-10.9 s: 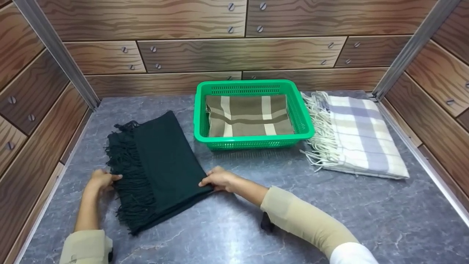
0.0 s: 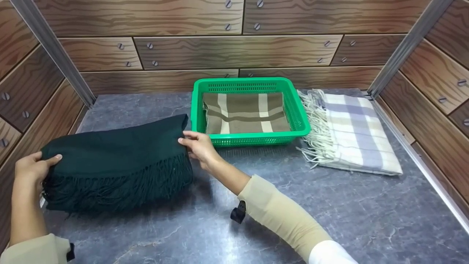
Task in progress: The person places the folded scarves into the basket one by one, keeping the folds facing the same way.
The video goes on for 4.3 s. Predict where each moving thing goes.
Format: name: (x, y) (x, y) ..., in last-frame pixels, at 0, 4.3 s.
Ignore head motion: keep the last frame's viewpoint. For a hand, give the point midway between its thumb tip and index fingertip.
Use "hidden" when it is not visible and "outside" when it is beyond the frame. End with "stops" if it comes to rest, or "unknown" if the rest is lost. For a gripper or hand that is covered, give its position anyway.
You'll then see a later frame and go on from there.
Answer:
dark green fringed scarf: (119, 166) (162, 145)
left hand: (61, 154) (105, 128)
right hand: (190, 139) (234, 123)

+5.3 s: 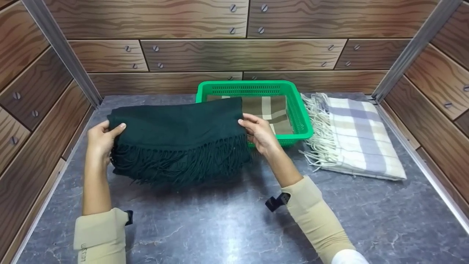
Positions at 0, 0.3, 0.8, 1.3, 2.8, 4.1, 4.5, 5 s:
dark green fringed scarf: (180, 140) (182, 140) (189, 138) (193, 137) (209, 131) (222, 124) (226, 122) (229, 121)
left hand: (132, 124) (132, 123) (141, 122) (142, 121) (158, 113) (174, 106) (179, 104) (182, 103)
right hand: (248, 121) (251, 121) (257, 120) (261, 119) (277, 112) (289, 108) (293, 107) (296, 106)

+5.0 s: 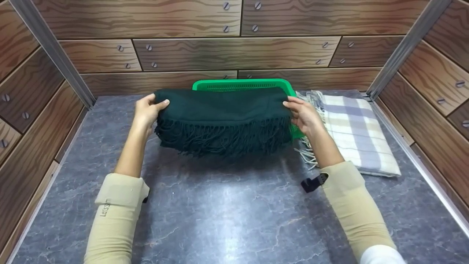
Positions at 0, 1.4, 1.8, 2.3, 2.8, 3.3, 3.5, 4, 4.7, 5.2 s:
dark green fringed scarf: (224, 120) (232, 118) (237, 116) (242, 113) (246, 112) stops
left hand: (176, 102) (187, 99) (192, 96) (199, 95) (203, 93) (205, 94) (208, 93) (213, 96) (212, 99) (211, 103)
right hand: (291, 104) (298, 101) (299, 98) (300, 96) (300, 94) (302, 93) (300, 92) (298, 94) (295, 97) (293, 99)

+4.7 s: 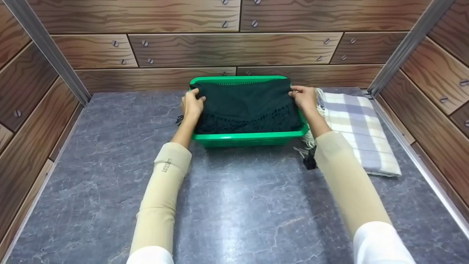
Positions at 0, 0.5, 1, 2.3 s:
left hand: (210, 97) (209, 100) (208, 103) (241, 108)
right hand: (295, 95) (293, 97) (292, 98) (308, 102)

